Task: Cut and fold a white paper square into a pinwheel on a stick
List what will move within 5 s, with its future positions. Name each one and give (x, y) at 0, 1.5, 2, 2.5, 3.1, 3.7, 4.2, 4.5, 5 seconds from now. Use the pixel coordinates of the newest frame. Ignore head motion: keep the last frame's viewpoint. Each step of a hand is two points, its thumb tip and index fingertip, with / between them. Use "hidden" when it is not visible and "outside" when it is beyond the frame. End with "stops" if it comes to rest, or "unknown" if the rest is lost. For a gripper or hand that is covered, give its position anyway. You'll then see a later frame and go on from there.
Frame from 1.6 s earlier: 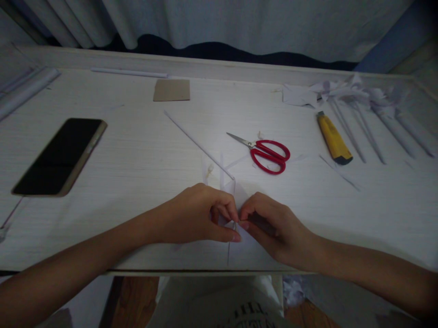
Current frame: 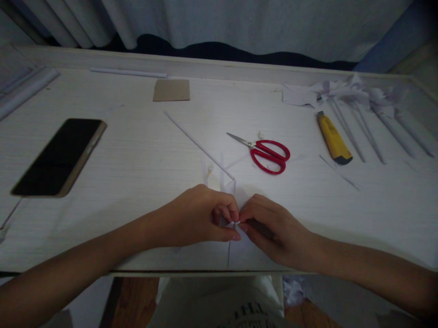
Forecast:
left hand: (238, 239)/(234, 225) (237, 232)/(245, 227) (232, 230)/(237, 222) (235, 230)/(238, 226) (236, 231)/(238, 227) (231, 231)/(238, 226) (230, 228)/(233, 224) (233, 229)/(232, 227) (235, 227)/(231, 226)
right hand: (246, 227)/(239, 228) (283, 232)/(267, 218) (278, 234)/(263, 227) (265, 236)/(254, 231) (245, 241)/(242, 227) (248, 232)/(244, 228) (246, 232)/(244, 225) (236, 224)/(236, 222) (236, 223)/(238, 216)

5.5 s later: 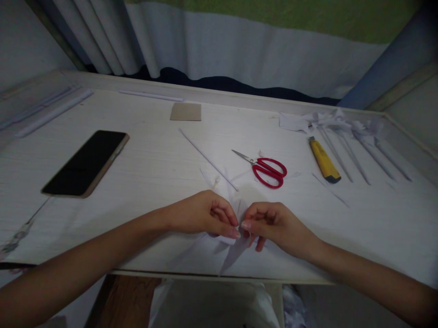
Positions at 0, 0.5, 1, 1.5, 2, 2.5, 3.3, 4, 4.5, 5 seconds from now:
white paper pinwheel: (240, 236) (239, 232) (237, 235) (236, 235) (239, 228) stops
left hand: (239, 239)/(237, 233) (238, 231)/(237, 231) (239, 233)/(237, 231) (237, 233)/(235, 229) (235, 235)/(234, 234) (232, 233)/(233, 229) (237, 229)/(234, 228) (237, 234)/(234, 222) stops
right hand: (241, 226)/(244, 229) (245, 232)/(242, 229) (246, 230)/(239, 227) (242, 223)/(238, 222) stops

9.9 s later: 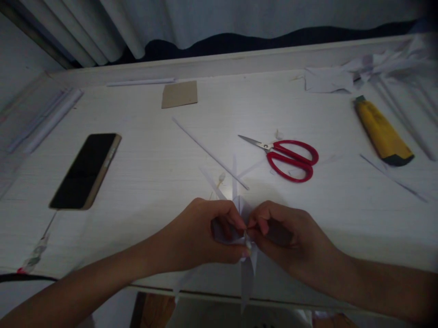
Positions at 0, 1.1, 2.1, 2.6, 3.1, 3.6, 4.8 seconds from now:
left hand: (247, 256)/(242, 237) (248, 251)/(243, 235) (247, 249)/(247, 238) (247, 250)/(247, 240) (248, 250)/(248, 240) (251, 255)/(247, 241) (248, 256)/(247, 245)
right hand: (259, 237)/(262, 238) (260, 237)/(263, 240) (266, 237)/(258, 231) (271, 232)/(265, 223) (257, 245)/(254, 235) (256, 246)/(257, 240) (264, 212)/(267, 200)

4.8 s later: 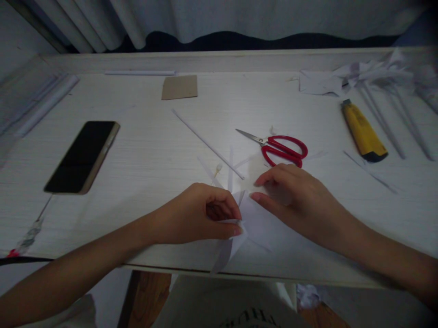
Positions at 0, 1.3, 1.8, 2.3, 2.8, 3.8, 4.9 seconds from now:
white paper pinwheel: (245, 225) (243, 227) (242, 228) (242, 232) (238, 231) (242, 233) (244, 230)
left hand: (241, 233)/(241, 225) (239, 235)/(242, 227) (240, 239)/(242, 225) (231, 244)/(237, 235) (228, 240)/(240, 234) (236, 244)/(241, 234) (237, 244)/(241, 227)
right hand: (257, 197)/(260, 187) (255, 221)/(242, 221) (254, 229)/(248, 226) (253, 237)/(251, 233) (257, 230)/(254, 228) (255, 225)/(252, 220) (257, 225)/(251, 222)

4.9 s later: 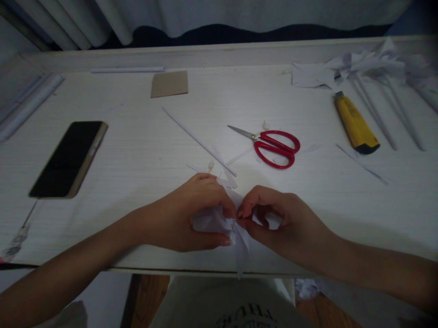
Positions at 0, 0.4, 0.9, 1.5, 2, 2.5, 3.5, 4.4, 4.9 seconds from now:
left hand: (227, 243)/(232, 225) (226, 242)/(233, 233) (229, 243)/(233, 233) (227, 242)/(231, 226) (227, 244)/(232, 226) (229, 246)/(231, 231) (230, 246)/(238, 233) stops

